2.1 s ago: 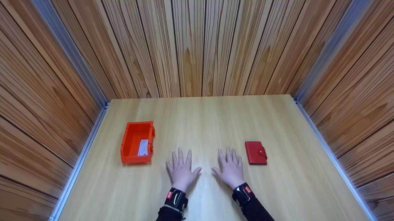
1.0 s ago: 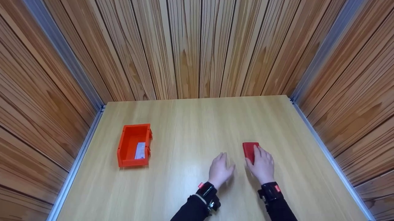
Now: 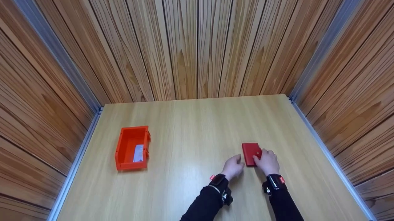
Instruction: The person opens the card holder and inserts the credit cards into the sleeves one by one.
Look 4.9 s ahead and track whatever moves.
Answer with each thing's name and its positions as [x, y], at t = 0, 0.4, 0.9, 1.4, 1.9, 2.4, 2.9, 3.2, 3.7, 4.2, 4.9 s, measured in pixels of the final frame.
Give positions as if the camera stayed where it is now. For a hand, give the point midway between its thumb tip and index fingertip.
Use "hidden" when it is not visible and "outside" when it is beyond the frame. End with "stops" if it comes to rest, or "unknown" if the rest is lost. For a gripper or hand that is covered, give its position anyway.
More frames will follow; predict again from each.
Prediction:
red card holder: [252, 154] [252, 154] [251, 155] [243, 154] [226, 154] [210, 157] [206, 158] stops
left hand: [245, 159] [248, 160] [247, 159] [236, 156] [221, 154] [205, 157] [201, 158] stops
right hand: [262, 155] [262, 155] [261, 156] [254, 155] [236, 154] [220, 157] [215, 159] [214, 157] [214, 157] stops

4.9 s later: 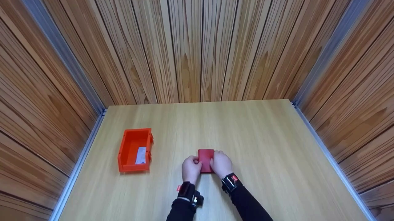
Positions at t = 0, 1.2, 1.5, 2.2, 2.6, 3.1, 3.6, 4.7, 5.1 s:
left hand: [203, 161] [202, 161] [203, 161] [203, 161] [202, 161] [203, 157] [215, 156] [213, 156] [211, 156]
right hand: [217, 158] [222, 158] [225, 158] stops

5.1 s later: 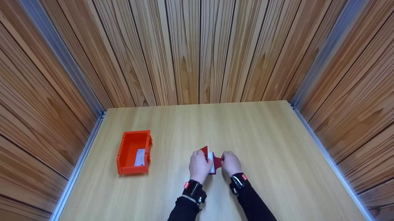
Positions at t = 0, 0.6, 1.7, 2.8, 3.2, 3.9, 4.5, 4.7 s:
red card holder: [209, 160] [206, 161] [200, 163] [199, 163] [199, 163] stops
left hand: [210, 158] [204, 157] [187, 162] [184, 165] stops
right hand: [225, 161] [226, 161] [226, 161] [225, 162] [225, 162] [225, 161] [206, 159] [202, 161]

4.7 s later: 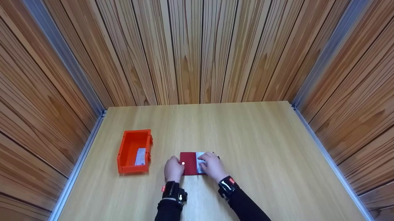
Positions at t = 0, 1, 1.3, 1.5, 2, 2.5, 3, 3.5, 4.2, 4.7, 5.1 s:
right hand: [203, 161] [198, 166] [198, 166] [198, 167] [197, 166] [197, 166] [197, 166] [201, 159] [210, 154] stops

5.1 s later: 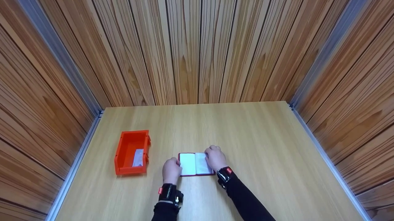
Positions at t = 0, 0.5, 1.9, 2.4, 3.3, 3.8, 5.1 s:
right hand: [209, 156] [208, 158] [207, 162] [207, 162] [205, 158] [202, 157] [192, 162]

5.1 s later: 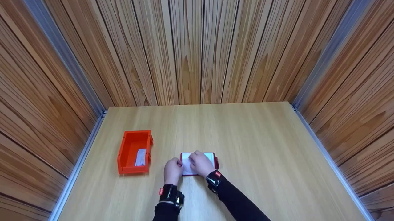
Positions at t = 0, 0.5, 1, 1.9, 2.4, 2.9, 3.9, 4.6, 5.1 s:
left hand: [184, 166] [183, 167] [183, 165] [185, 167] [185, 167] [185, 167] [185, 163] [166, 151] [146, 149]
right hand: [194, 162] [194, 165] [194, 165] [194, 163] [206, 157] [212, 160] stops

